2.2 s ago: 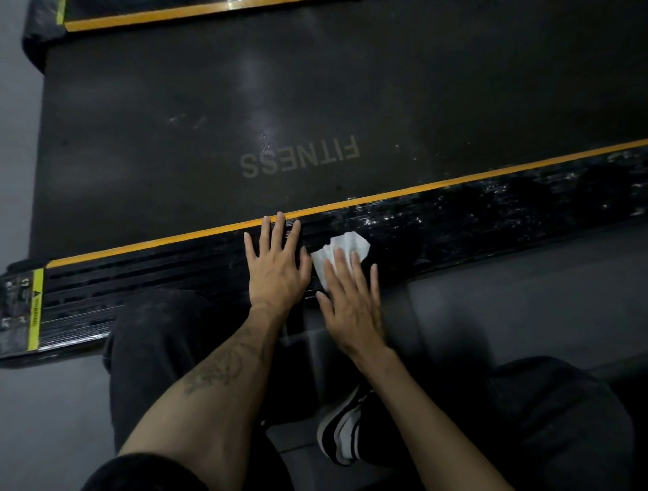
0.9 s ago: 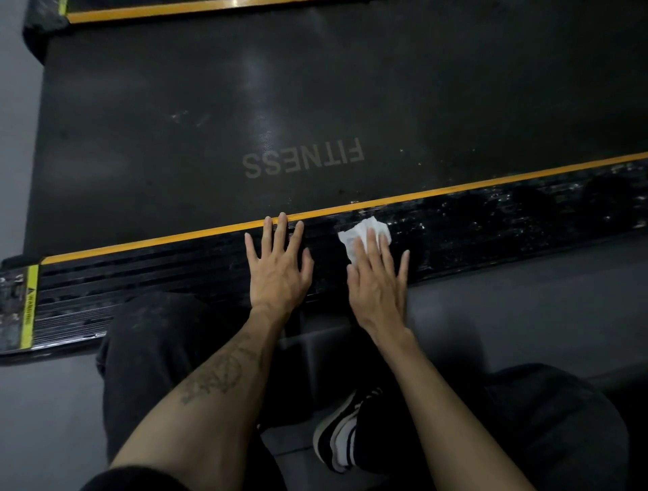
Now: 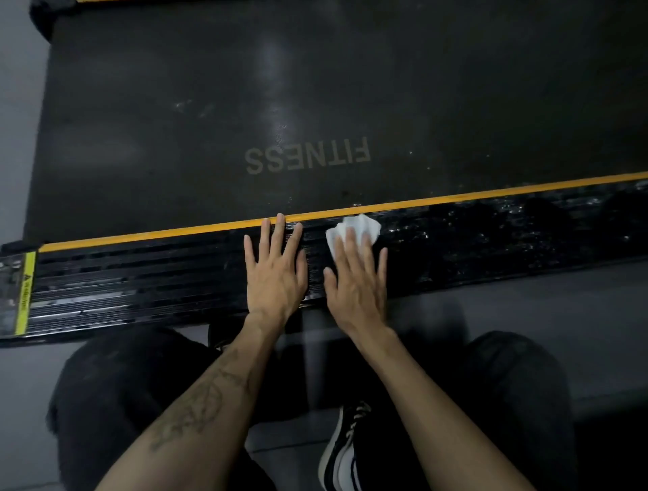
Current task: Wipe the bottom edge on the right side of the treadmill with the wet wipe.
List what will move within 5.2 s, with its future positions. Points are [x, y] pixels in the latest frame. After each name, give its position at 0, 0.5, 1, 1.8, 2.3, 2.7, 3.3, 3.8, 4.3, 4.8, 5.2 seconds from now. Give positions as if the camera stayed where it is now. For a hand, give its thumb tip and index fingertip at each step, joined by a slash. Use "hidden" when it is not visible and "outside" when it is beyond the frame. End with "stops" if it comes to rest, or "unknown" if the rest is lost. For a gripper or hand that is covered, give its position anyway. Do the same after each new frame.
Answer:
white wet wipe: [352, 236] [333, 233] [349, 230] [348, 218] [364, 212] [373, 214] [381, 219] [359, 230] [378, 230] [386, 230] [392, 229]
left hand: [300, 250]/[293, 224] [304, 249]/[293, 223] [304, 248]/[293, 223] [303, 248]/[293, 222] [302, 248]/[294, 222] [306, 252]/[301, 224] [321, 252]/[313, 224] stops
right hand: [329, 269]/[340, 235] [326, 269]/[326, 237] [350, 264]/[346, 233] [349, 246]/[344, 219] [358, 240]/[361, 210] [363, 244]/[365, 213] [355, 249]/[364, 222] [347, 270]/[349, 234] [371, 261]/[373, 231] [372, 256]/[382, 229] [375, 254]/[386, 229]

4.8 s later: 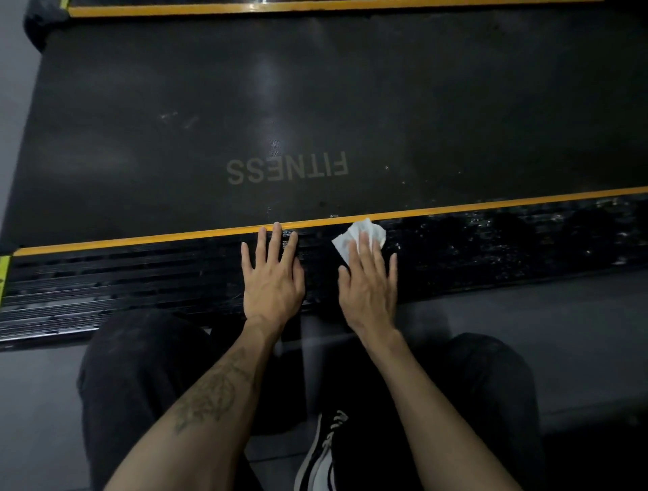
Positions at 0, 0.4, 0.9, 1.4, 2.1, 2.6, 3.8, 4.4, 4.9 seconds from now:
white wet wipe: [359, 241] [365, 240] [334, 249] [350, 245] [344, 255] [362, 247] [361, 268] [353, 283] [365, 278]
left hand: [295, 260]/[290, 234] [295, 260]/[290, 233] [295, 260]/[290, 233] [295, 260]/[290, 232] [301, 261]/[296, 234] [306, 264]/[300, 235] [312, 260]/[306, 231] stops
right hand: [345, 266]/[356, 240] [348, 264]/[360, 240] [320, 282]/[325, 250] [342, 275]/[349, 245] [326, 289]/[337, 255] [347, 275]/[359, 246] [346, 298]/[361, 265] [339, 321]/[349, 283] [356, 316]/[365, 278]

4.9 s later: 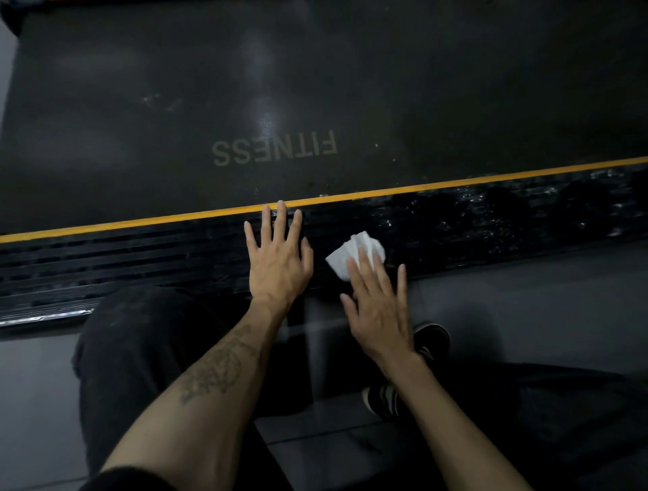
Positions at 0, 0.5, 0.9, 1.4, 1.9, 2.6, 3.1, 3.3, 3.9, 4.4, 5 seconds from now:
white wet wipe: [355, 256] [367, 255] [384, 257] [386, 256] [372, 257] [386, 248] [375, 247] [391, 240] [372, 242] [375, 240] [383, 238]
left hand: [303, 240]/[294, 211] [305, 242]/[299, 211] [305, 237]/[298, 212] [338, 228]/[329, 205] stops
right hand: [347, 295]/[356, 257] [352, 293]/[368, 255] [368, 291]/[383, 256] [359, 291]/[378, 258] [354, 298]/[363, 261] [363, 282]/[382, 248] [357, 285]/[366, 248] [376, 271]/[390, 238] [352, 280]/[361, 243] [363, 278]/[366, 244] [359, 272]/[376, 240]

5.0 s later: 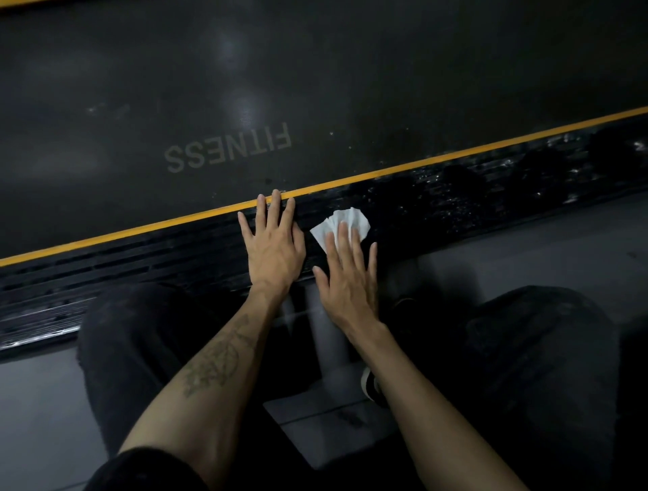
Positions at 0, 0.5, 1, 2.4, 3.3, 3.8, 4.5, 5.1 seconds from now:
white wet wipe: [340, 230] [332, 225] [350, 217] [323, 206] [313, 197] [333, 187] [332, 195] [366, 186]
left hand: [293, 224]/[286, 200] [293, 223]/[287, 199] [294, 224]/[288, 199] [291, 222]/[285, 199] [290, 222]/[285, 198] [291, 222]/[285, 198] [303, 224]/[300, 200] [317, 222]/[306, 199]
right hand: [319, 266]/[334, 232] [326, 255]/[329, 224] [332, 245]/[347, 217] [316, 244]/[316, 212] [314, 228]/[305, 202] [332, 215]/[328, 191] [328, 228]/[323, 199] [355, 212]/[363, 187]

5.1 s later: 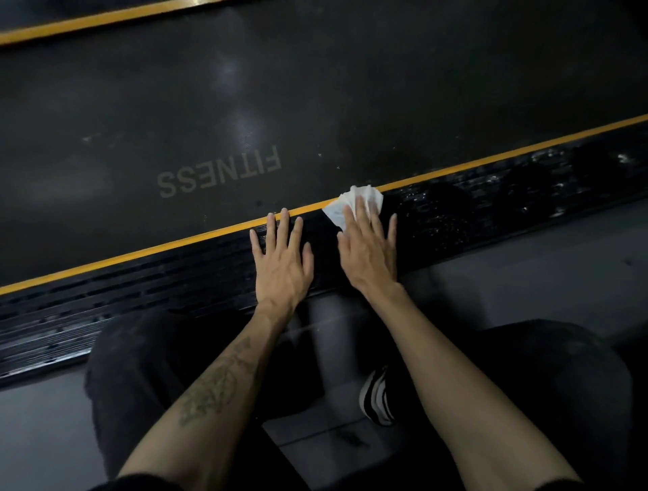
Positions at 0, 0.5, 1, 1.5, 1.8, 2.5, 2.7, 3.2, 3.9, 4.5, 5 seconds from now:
white wet wipe: [353, 207] [348, 215] [339, 222] [341, 225] [336, 230] [362, 227] [347, 233] [361, 233] [345, 249] [361, 251] [349, 259]
right hand: [343, 232]/[351, 207] [330, 247]/[336, 217] [328, 260]/[332, 228] [337, 257]/[339, 226] [324, 267]/[330, 234] [340, 258]/[354, 227] [341, 267]/[344, 235] [351, 262]/[360, 232] [341, 285]/[343, 251] [343, 286]/[356, 251] [334, 299]/[341, 263]

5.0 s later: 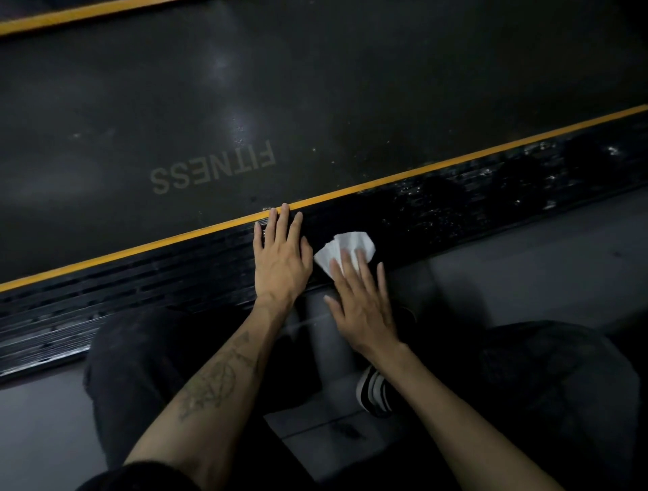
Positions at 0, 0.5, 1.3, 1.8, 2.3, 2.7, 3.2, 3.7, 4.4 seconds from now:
white wet wipe: [344, 253] [363, 253] [372, 250] [380, 241] [392, 230] [393, 228] [391, 228] [375, 227] [393, 217]
left hand: [302, 238]/[295, 215] [321, 232]/[313, 211] [333, 228]/[315, 209] stops
right hand: [330, 294]/[336, 258] [356, 292]/[358, 256] [365, 292]/[363, 254] [376, 276]/[378, 240] [379, 263]/[391, 229] [383, 258]/[393, 226] [369, 259]/[384, 227] [359, 267]/[365, 231] [371, 248]/[385, 217]

